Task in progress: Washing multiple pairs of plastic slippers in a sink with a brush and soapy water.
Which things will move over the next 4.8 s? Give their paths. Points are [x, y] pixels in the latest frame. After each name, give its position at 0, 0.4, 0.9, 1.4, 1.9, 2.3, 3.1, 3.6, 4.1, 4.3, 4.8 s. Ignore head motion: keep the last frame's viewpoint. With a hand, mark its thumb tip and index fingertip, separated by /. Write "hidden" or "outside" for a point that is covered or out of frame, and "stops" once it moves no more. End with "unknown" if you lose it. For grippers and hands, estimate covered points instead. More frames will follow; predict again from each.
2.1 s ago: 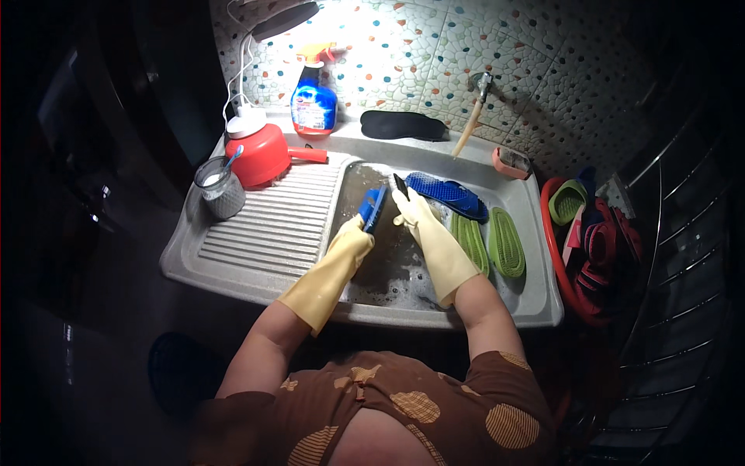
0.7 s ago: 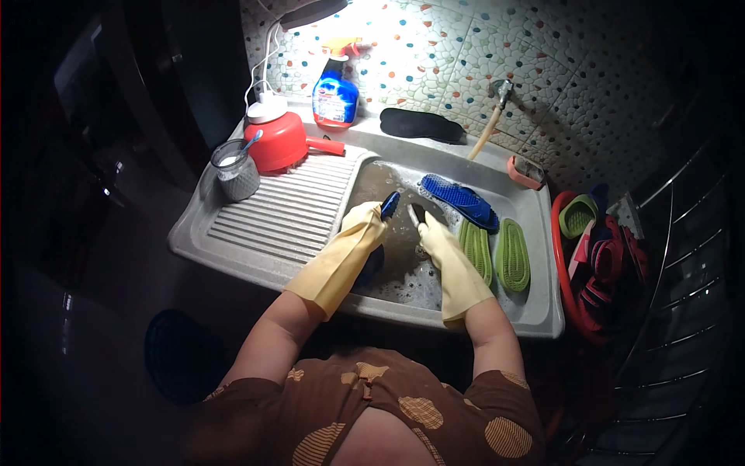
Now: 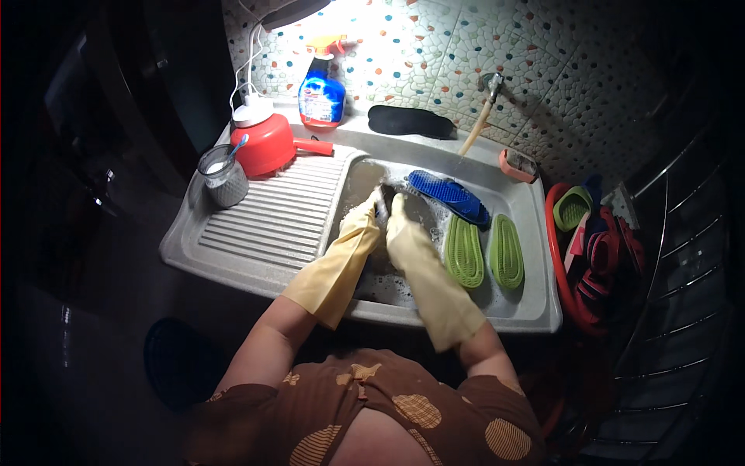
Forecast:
blue plastic slipper: [380, 216] [371, 207] [362, 220] [386, 209] [373, 230] [400, 221] [364, 233] [352, 226] [354, 218] [370, 230] [367, 245]
black scrubbing brush: [388, 204] [365, 213] [398, 230] [395, 185] [399, 237] [410, 201] [407, 234] [376, 214] [328, 215] [405, 215] [410, 206]
left hand: [374, 214]/[376, 198] [368, 213]/[367, 199] [361, 214]/[367, 185] [387, 211]/[394, 186] [383, 217]/[385, 200] [401, 221]/[404, 200] [331, 238]/[336, 231] [329, 233]/[332, 225] [317, 238]/[319, 226] [332, 237]/[336, 222] [367, 230]/[372, 242]
right hand: [396, 211]/[406, 223] [385, 209]/[394, 242] [407, 227]/[417, 227] [385, 202]/[399, 214] [413, 233]/[419, 238] [416, 214]/[421, 208] [417, 233]/[423, 248] [379, 213]/[372, 242] [349, 214]/[351, 244] [394, 214]/[407, 223] [392, 211]/[412, 208]

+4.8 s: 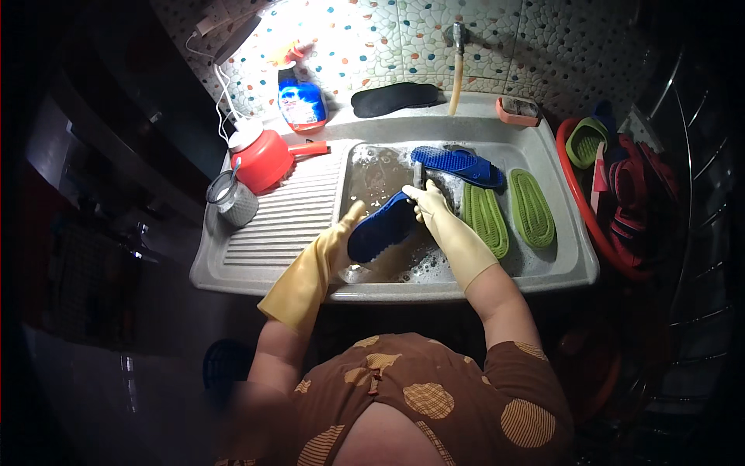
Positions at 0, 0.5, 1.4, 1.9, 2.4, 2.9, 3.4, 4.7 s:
blue plastic slipper: [382, 227] [385, 228] [379, 222] [393, 236] [383, 207] [398, 201] [369, 219] [364, 197]
black scrubbing brush: [420, 179] [422, 186] [374, 186] [411, 196] [357, 205] [418, 145] [390, 183] hidden
left hand: [372, 213]/[383, 223] [402, 234]/[415, 208] [379, 227]/[380, 205] [390, 257]/[388, 237] [370, 239]/[373, 211] [388, 227]/[390, 192] [375, 193]/[372, 181] [320, 172]/[327, 173]
right hand: [402, 189]/[425, 181] [445, 187]/[446, 196] [395, 184]/[400, 217] [407, 200]/[413, 212] [382, 192]/[404, 214] [417, 152]/[422, 157] [417, 196]/[421, 176] [468, 160]/[466, 150]

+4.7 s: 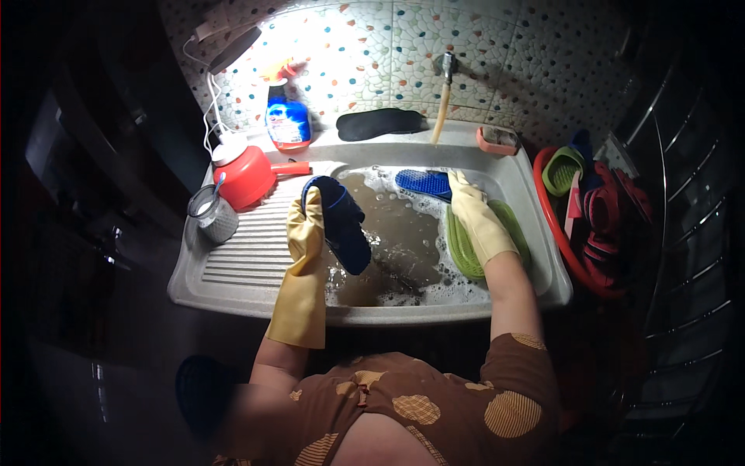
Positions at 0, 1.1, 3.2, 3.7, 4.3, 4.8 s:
blue plastic slipper: [341, 224] [301, 218] [255, 236] [240, 237] [347, 204] [618, 153]
blue plastic slipper: [440, 186] [358, 224] [266, 231] [255, 230] [358, 193] [614, 144]
left hand: [299, 198]/[305, 198] [262, 196]/[264, 192] [234, 237]/[244, 241] [244, 242]/[234, 242] [310, 242]/[344, 254] [316, 236]/[329, 246]
right hand: [441, 187]/[439, 177] [395, 224]/[393, 224] [404, 218]/[409, 216] [333, 251]/[346, 222] [417, 179]/[411, 179] [622, 197]/[621, 194]

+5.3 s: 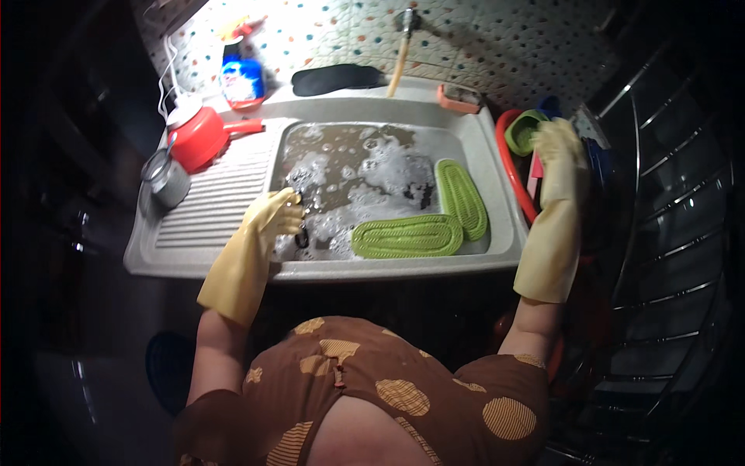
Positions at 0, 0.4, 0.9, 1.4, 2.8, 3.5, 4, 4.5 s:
black scrubbing brush: [299, 224] hidden hidden hidden [365, 192] [311, 173] [287, 183] [310, 169]
green plastic slipper: [407, 236] [396, 241] [344, 204] [297, 161] [304, 171] [315, 166] [297, 161] [312, 162]
left hand: [292, 189]/[299, 200] [312, 190]/[311, 199] [303, 165]/[320, 193] [297, 179]/[298, 156] [299, 161]/[300, 161] [321, 169]/[324, 173] [323, 156]/[330, 162] [314, 192]/[320, 176]
right hand: [547, 137]/[549, 130] [394, 249]/[397, 221] [356, 201]/[369, 194] [337, 168]/[336, 141] [382, 178]/[376, 184] [337, 186]/[343, 183] [324, 190]/[332, 197] [352, 202]/[354, 180]

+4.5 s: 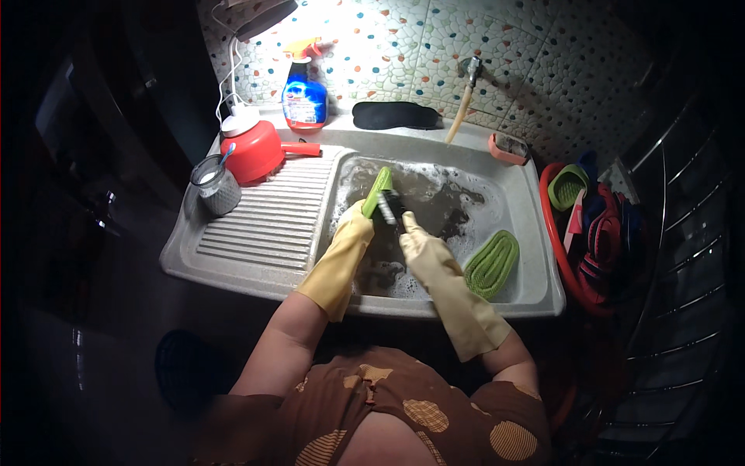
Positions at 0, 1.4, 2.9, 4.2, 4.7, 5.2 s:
black scrubbing brush: [393, 210] [368, 203] [430, 235] [399, 201] [386, 198] [364, 213]
green plastic slipper: [376, 196] [373, 204] [414, 218] [383, 207] [397, 209] [386, 204]
left hand: [368, 222]/[374, 207] [357, 227]/[359, 215] [388, 238]/[412, 222] [354, 188]/[375, 190] [358, 187]/[381, 195] [344, 193]/[359, 201]
right hand: [407, 239]/[411, 218] [393, 210]/[395, 223] [425, 200]/[427, 214] [399, 220]/[399, 222] [395, 222]/[395, 208] [373, 239]/[374, 219]

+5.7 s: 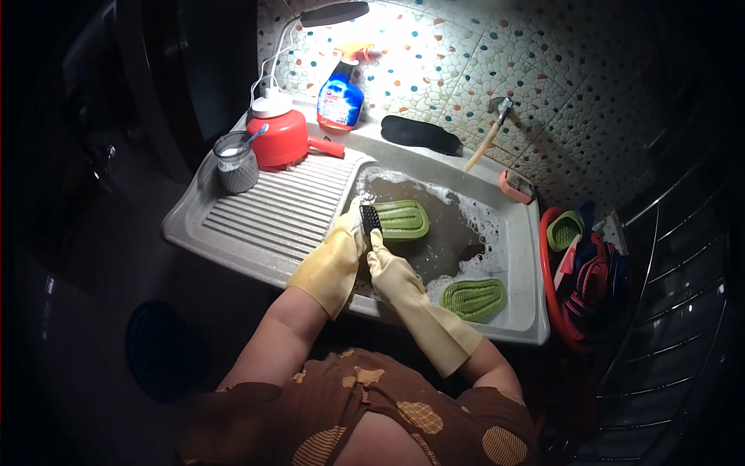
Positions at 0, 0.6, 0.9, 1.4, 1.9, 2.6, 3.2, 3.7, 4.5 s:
black scrubbing brush: [370, 221] [420, 204] [388, 218] [430, 217] [421, 202] [400, 205] [423, 204] [413, 199] [437, 244]
green plastic slipper: [393, 220] [403, 214] [401, 218] [403, 208] [394, 212] [381, 212] [396, 210] [391, 207] [397, 227]
left hand: [355, 205]/[363, 215] [389, 195]/[401, 203] [393, 203]/[399, 204] [384, 227]/[393, 204] [385, 231]/[392, 212] [385, 232]/[394, 212] [381, 229]/[391, 209] [392, 223]/[394, 202] [403, 217]/[409, 196]
right hand: [379, 249]/[379, 233] [420, 226]/[425, 216] [389, 242]/[396, 225] [424, 233]/[428, 223] [419, 224]/[415, 227] [413, 229]/[408, 232] [419, 221]/[410, 240] [413, 226]/[417, 216] [415, 268]/[425, 250]

